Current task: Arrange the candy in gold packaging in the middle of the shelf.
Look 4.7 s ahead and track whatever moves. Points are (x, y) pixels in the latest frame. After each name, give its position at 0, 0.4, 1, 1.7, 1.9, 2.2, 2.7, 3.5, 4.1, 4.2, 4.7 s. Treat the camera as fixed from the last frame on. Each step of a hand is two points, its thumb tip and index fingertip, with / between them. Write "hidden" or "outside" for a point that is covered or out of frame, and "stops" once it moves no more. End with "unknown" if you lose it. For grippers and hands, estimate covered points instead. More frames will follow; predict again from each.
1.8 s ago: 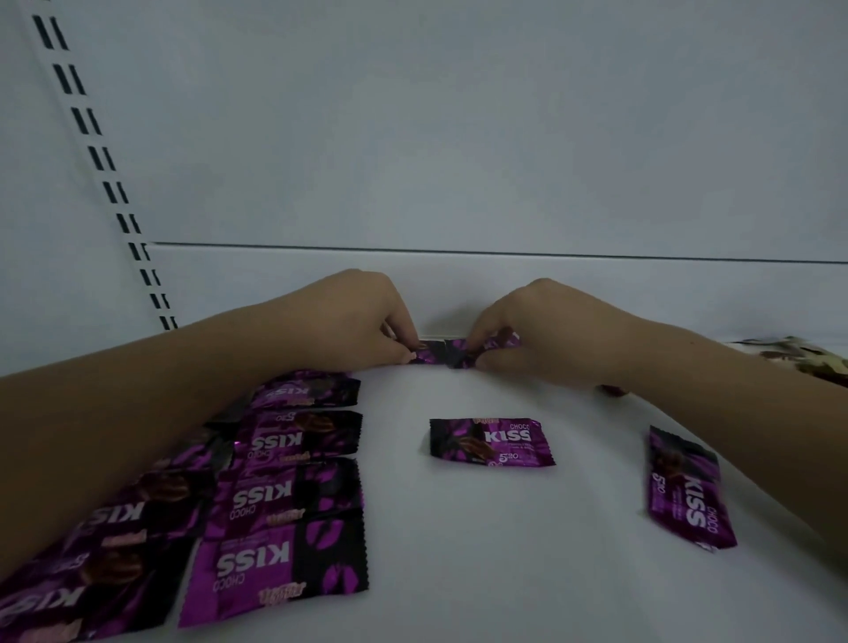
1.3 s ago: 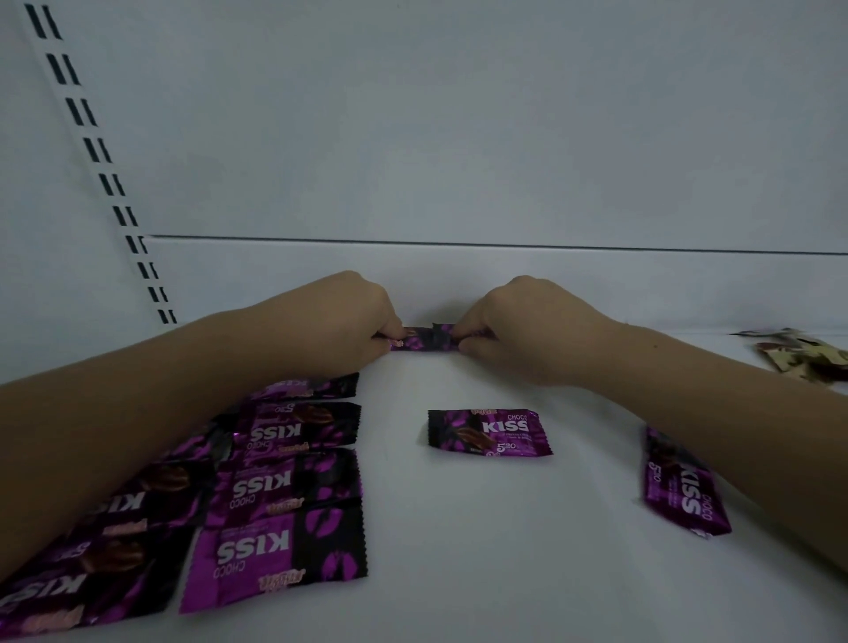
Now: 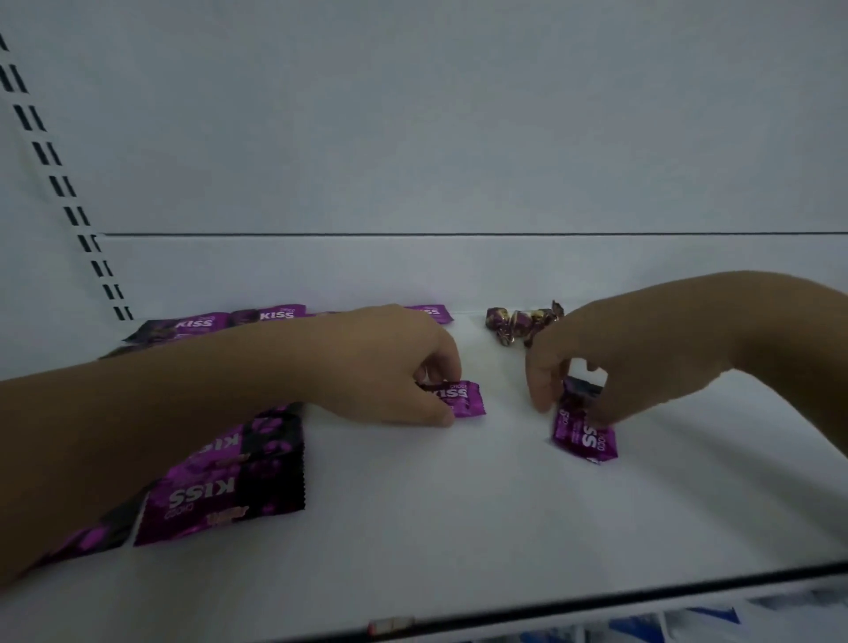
magenta KISS candy packet: (448, 398) (404, 359) (375, 352) (360, 346) (358, 344) (344, 341) (335, 344) (312, 353) hidden hidden hidden
magenta KISS candy packet: hidden (506, 391) (467, 382) (429, 340) (423, 339) (423, 336) (340, 347) (427, 333) (403, 344) stops
magenta KISS candy packet: (90, 533) (90, 533) (90, 533) (90, 533) (90, 533) (90, 533) (34, 535) (22, 529) hidden hidden hidden
purple and gold twist-wrapped bonbon: hidden hidden hidden hidden hidden hidden hidden hidden (501, 328) (505, 328) (546, 364)
purple and gold twist-wrapped bonbon: hidden hidden hidden hidden hidden hidden hidden hidden (560, 315) (565, 313) (597, 329)
left hand: (459, 411)/(464, 381) (418, 376)/(428, 341) (382, 356)/(386, 342) (358, 350)/(371, 339) (357, 348)/(372, 340) (341, 355)/(354, 341) outside/(66, 569) (265, 380)/(284, 377) (503, 303)/(515, 287) (507, 309)/(515, 304) (549, 346)/(548, 337)

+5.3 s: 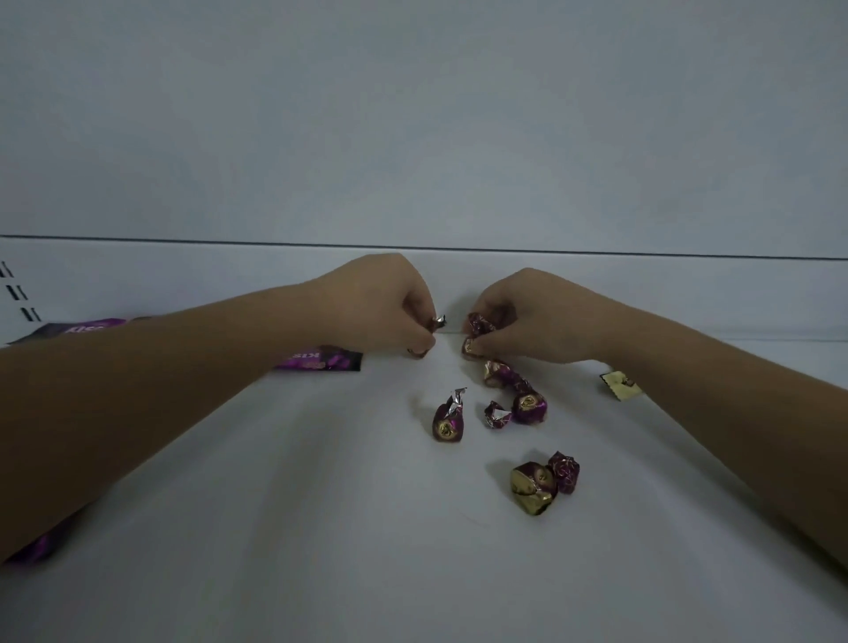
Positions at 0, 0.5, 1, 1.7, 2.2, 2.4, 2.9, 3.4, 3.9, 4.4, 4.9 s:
purple and gold twist-wrapped bonbon: (425, 338) (434, 324) (440, 336) (452, 336) (437, 317) stops
purple and gold twist-wrapped bonbon: (474, 337) (465, 321) stops
purple and gold twist-wrapped bonbon: (449, 419) (449, 419) (449, 419) (449, 419) (449, 419) (448, 418) (422, 342) (438, 335) stops
purple and gold twist-wrapped bonbon: (501, 375) (501, 375) (501, 375) (495, 368) (495, 361) (492, 362) (479, 350) (465, 342) stops
purple and gold twist-wrapped bonbon: (522, 410) (522, 410) (522, 410) (522, 410) (522, 410) (522, 410) (522, 410) (522, 410) (522, 410) (516, 403) (416, 372)
purple and gold twist-wrapped bonbon: (541, 484) (541, 484) (541, 484) (541, 484) (541, 484) (541, 484) (541, 484) (541, 484) (541, 484) (536, 481) (502, 400)
left hand: (428, 343)/(429, 340) (447, 331)/(434, 329) (421, 345)/(431, 327) (459, 348)/(462, 343) (433, 320)/(419, 316) (444, 409)/(471, 393) (429, 359)/(429, 342) (446, 360)/(433, 337) (480, 364)/(451, 358) (521, 417)/(526, 397) (426, 391)/(424, 379)
right hand: (467, 345)/(471, 338) (460, 330)/(456, 301) (489, 333)/(495, 324) (488, 372)/(479, 363) (489, 366)/(476, 356) (482, 367)/(479, 353) (474, 356)/(463, 332) (466, 352)/(481, 313) (498, 331)/(512, 332) (546, 496)/(524, 478) (492, 420)/(474, 419)

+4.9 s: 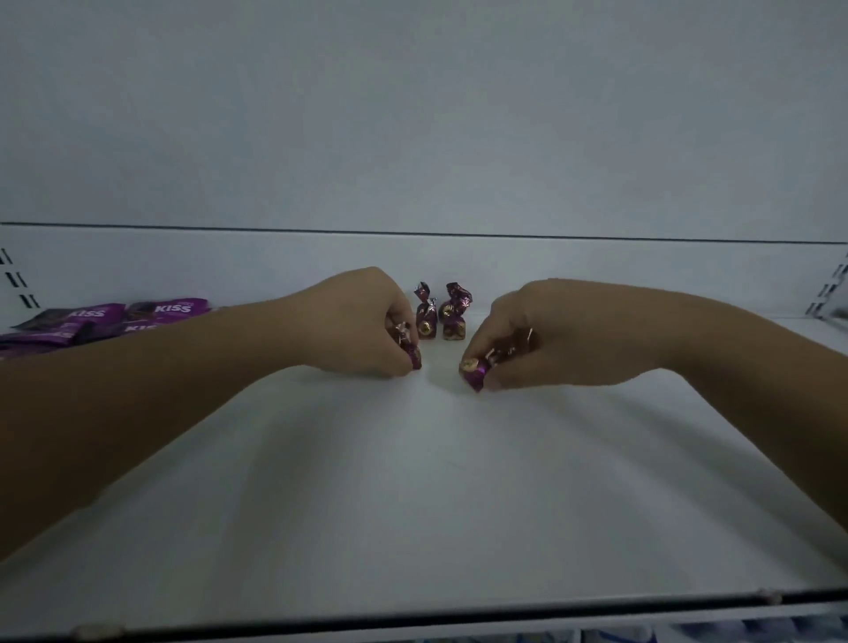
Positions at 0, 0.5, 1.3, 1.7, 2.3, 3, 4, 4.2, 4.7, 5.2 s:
purple and gold twist-wrapped bonbon: (407, 345) (432, 336) hidden hidden hidden (480, 329) stops
purple and gold twist-wrapped bonbon: (485, 365) (469, 341) (460, 330) stops
gold Choco candy packet: hidden hidden hidden (608, 351) (610, 364) (593, 331) (577, 320) (580, 319) stops
gold Choco candy packet: hidden hidden hidden hidden (669, 367) (614, 337) (598, 322) stops
gold Choco candy packet: hidden hidden hidden hidden hidden (693, 408) (693, 408) (693, 408) (693, 408) (683, 391)
gold Choco candy packet: hidden hidden hidden hidden hidden (707, 366) (707, 366) (707, 366) (708, 363) (703, 345)
left hand: (416, 362)/(414, 353) (438, 356)/(426, 347) (452, 352)/(434, 353) (602, 351)/(584, 328) (598, 363)/(600, 368) (587, 324)/(585, 329) (569, 311)/(557, 325) (575, 313)/(557, 327) (692, 369)/(669, 373) (703, 388)/(685, 370)
right hand: (476, 381)/(460, 383) (459, 351)/(460, 333) (519, 315)/(518, 308) (623, 331)/(599, 322) (697, 355)/(668, 367) (628, 333)/(621, 336) (619, 319)/(603, 320) (619, 317)/(602, 319) (726, 361)/(703, 358) (702, 345)/(707, 342)

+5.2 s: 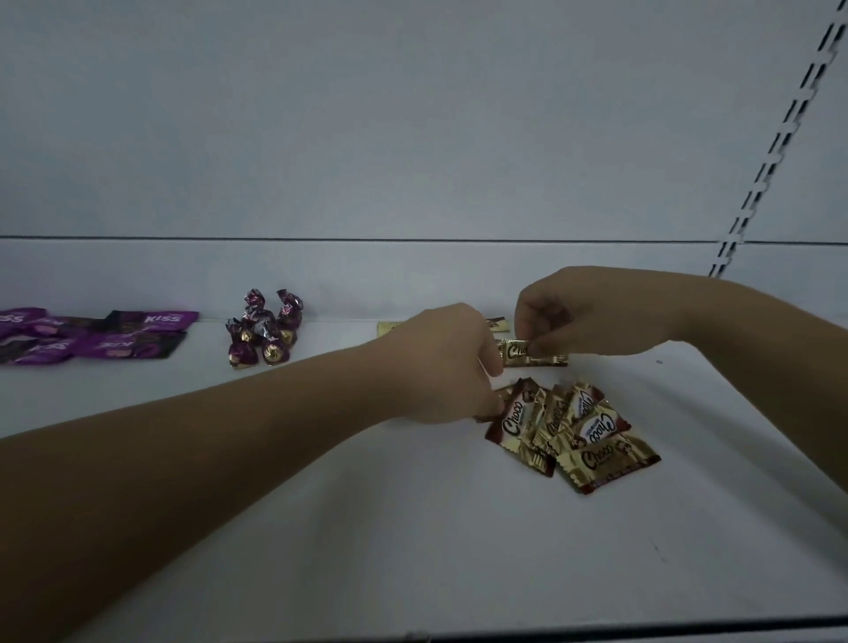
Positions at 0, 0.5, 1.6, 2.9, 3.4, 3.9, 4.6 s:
gold Choco candy packet: (496, 403) (494, 408) (450, 375) (414, 338) (429, 341) stops
gold Choco candy packet: (533, 353) (513, 336) (496, 345) (470, 339) hidden hidden (475, 336)
gold Choco candy packet: (515, 411) (515, 411) (515, 411) (515, 411) (552, 420) (532, 420) (422, 383)
gold Choco candy packet: (580, 404) (580, 404) (580, 404) (580, 404) (593, 406) (591, 373) (488, 366)
left hand: (508, 400)/(505, 380) (493, 403)/(482, 399) (446, 374)/(439, 373) (416, 339)/(431, 329) (551, 408)/(566, 378) (521, 405)/(515, 380) (414, 383)/(438, 377)
right hand: (525, 353)/(523, 350) (503, 332)/(500, 332) (492, 353)/(477, 336) (477, 328)/(462, 327) (592, 420)/(553, 407) (593, 365)/(592, 363) (498, 373)/(480, 369)

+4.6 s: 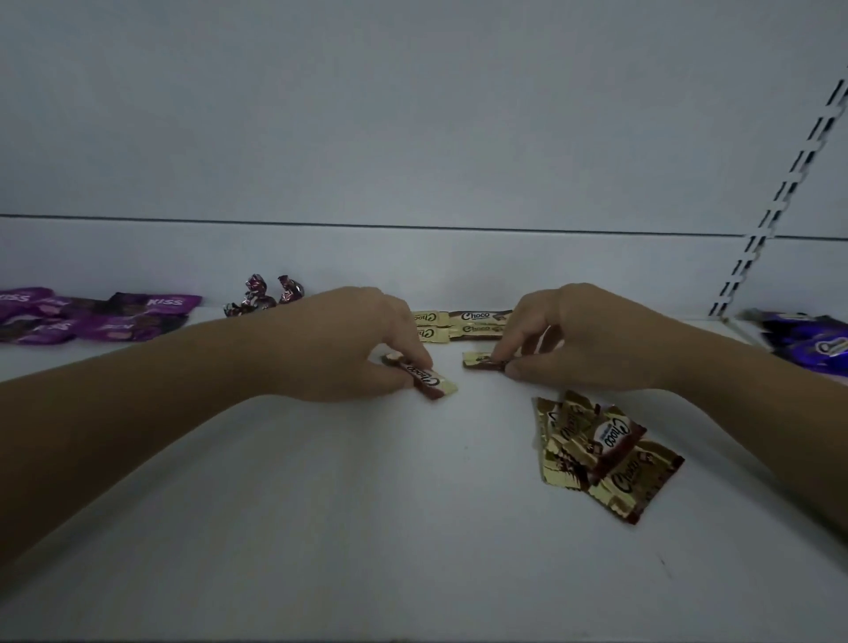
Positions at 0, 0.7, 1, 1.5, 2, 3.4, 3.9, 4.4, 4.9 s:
gold Choco candy packet: (420, 377) (424, 348) (432, 349) hidden hidden (423, 350) stops
gold Choco candy packet: (492, 361) (475, 346) (483, 346) hidden hidden (490, 346) stops
gold Choco candy packet: (558, 451) (558, 451) (558, 451) (556, 440) (510, 434) (418, 366) (423, 369) stops
gold Choco candy packet: (576, 427) (576, 427) (576, 427) (592, 434) (571, 418) (488, 362) (497, 364) stops
gold Choco candy packet: (610, 439) (610, 439) (610, 439) (610, 439) (610, 439) (610, 439) (610, 439) (606, 441) (455, 420)
gold Choco candy packet: (636, 479) (636, 479) (636, 479) (636, 479) (636, 479) (636, 479) (636, 479) (647, 494) (590, 430)
left hand: (414, 376)/(440, 370) (421, 346)/(425, 349) (441, 353)/(441, 350) (577, 428)/(582, 399) (526, 428)/(531, 399) (427, 367)/(423, 373) (532, 408)/(513, 386) (639, 453)/(625, 442) (454, 412)/(460, 415)
right hand: (503, 369)/(484, 364) (493, 350)/(472, 347) (523, 352)/(503, 355) (602, 437)/(603, 413) (597, 421)/(591, 411) (500, 364)/(479, 361) (582, 405)/(574, 404) (655, 512)/(627, 477) (585, 425)/(581, 416)

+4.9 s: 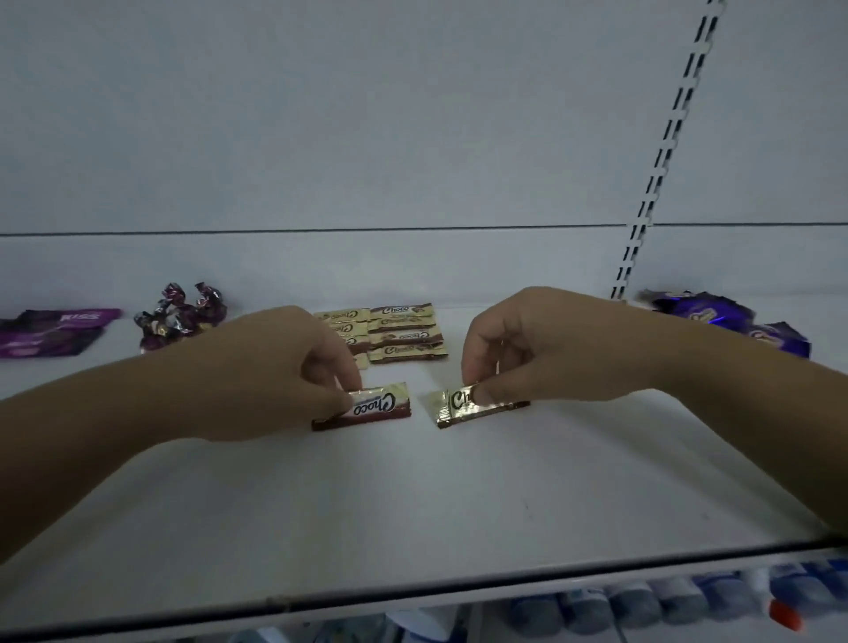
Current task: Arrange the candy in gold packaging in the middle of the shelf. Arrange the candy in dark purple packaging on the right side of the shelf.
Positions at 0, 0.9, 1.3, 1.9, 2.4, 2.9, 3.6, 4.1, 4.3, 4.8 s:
gold Choco candy packet: (363, 406) (327, 386) (330, 380) hidden hidden hidden hidden hidden hidden hidden
gold Choco candy packet: (477, 402) (396, 371) (398, 370) (403, 371) hidden hidden hidden hidden hidden hidden
dark purple Choco candy packet: hidden hidden hidden hidden hidden (699, 335) (577, 332) (555, 316) (555, 311) (553, 310)
dark purple Choco candy packet: (705, 313) (705, 313) (705, 313) (705, 313) (705, 318) (755, 313) (628, 323) (594, 310) stops
left hand: (357, 397)/(362, 399) (323, 383)/(344, 383) (321, 376)/(344, 376) (392, 361)/(390, 357) (668, 330)/(655, 316) (714, 325)/(702, 320) (573, 328)/(573, 332) (548, 308)/(546, 316) (546, 302)/(546, 310) (544, 301)/(546, 305)
right hand: (472, 397)/(469, 390) (400, 370)/(382, 372) (405, 371)/(388, 369) (459, 357)/(451, 352) (696, 316)/(669, 299) (750, 318)/(755, 302) (629, 312)/(615, 313) (596, 304)/(584, 311) (597, 302)/(581, 309) (600, 300)/(592, 308)

